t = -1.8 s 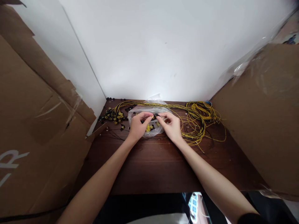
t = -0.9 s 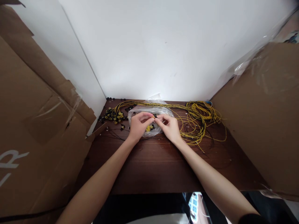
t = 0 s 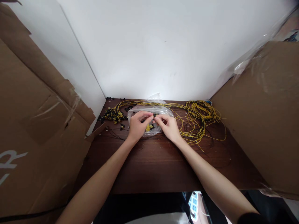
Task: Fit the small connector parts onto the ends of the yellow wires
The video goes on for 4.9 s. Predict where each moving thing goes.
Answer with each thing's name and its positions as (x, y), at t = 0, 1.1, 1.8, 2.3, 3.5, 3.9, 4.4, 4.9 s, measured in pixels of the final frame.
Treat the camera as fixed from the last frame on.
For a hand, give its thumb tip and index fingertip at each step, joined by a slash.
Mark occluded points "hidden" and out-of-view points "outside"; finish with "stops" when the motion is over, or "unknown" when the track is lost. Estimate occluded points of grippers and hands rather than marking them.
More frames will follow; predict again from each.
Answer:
right hand: (156, 118)/(153, 122) (154, 120)/(154, 127) (153, 121)/(154, 125) (154, 122)/(155, 116) (155, 121)/(154, 117) (156, 120)/(155, 117) stops

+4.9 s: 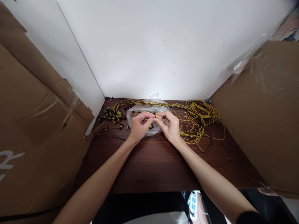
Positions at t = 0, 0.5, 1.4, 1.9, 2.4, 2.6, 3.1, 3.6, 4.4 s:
right hand: (156, 118)/(156, 116) (156, 120)/(157, 118) (153, 118)/(157, 118) (152, 118)/(156, 117) (154, 115)/(153, 115) (154, 116)/(154, 116) (154, 118)/(154, 121) (155, 119)/(155, 123) (157, 117)/(155, 118)

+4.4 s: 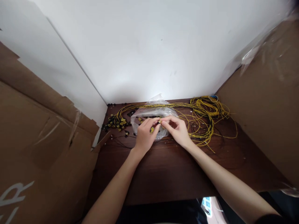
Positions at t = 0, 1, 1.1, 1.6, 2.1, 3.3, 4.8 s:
small black and yellow connector: (160, 121) (148, 116) (147, 116) (148, 117) (148, 117) (152, 120) (146, 121)
left hand: (160, 125)/(161, 121) (146, 119)/(148, 114) (146, 119)/(148, 115) (147, 119)/(149, 115) (147, 119)/(149, 115) (150, 122)/(154, 121) (142, 123)/(146, 122)
right hand: (162, 123)/(161, 123) (162, 127)/(154, 126) (161, 128)/(154, 125) (160, 129)/(154, 127) (162, 126)/(157, 125) (164, 122)/(160, 122) (163, 124)/(159, 124)

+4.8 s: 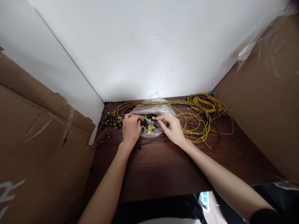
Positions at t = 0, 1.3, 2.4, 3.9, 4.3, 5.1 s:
small black and yellow connector: (143, 118) (143, 120) (152, 121) stops
left hand: (139, 120)/(143, 119) (141, 121)/(144, 121) (151, 119)/(152, 120) (152, 119)/(153, 119) stops

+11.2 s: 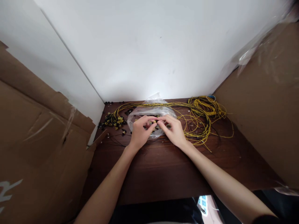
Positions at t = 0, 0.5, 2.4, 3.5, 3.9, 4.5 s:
left hand: (156, 124)/(158, 119) (156, 124)/(157, 120) (155, 122)/(154, 117) (156, 123)/(155, 118) (154, 122)/(153, 117) (153, 121)/(152, 116)

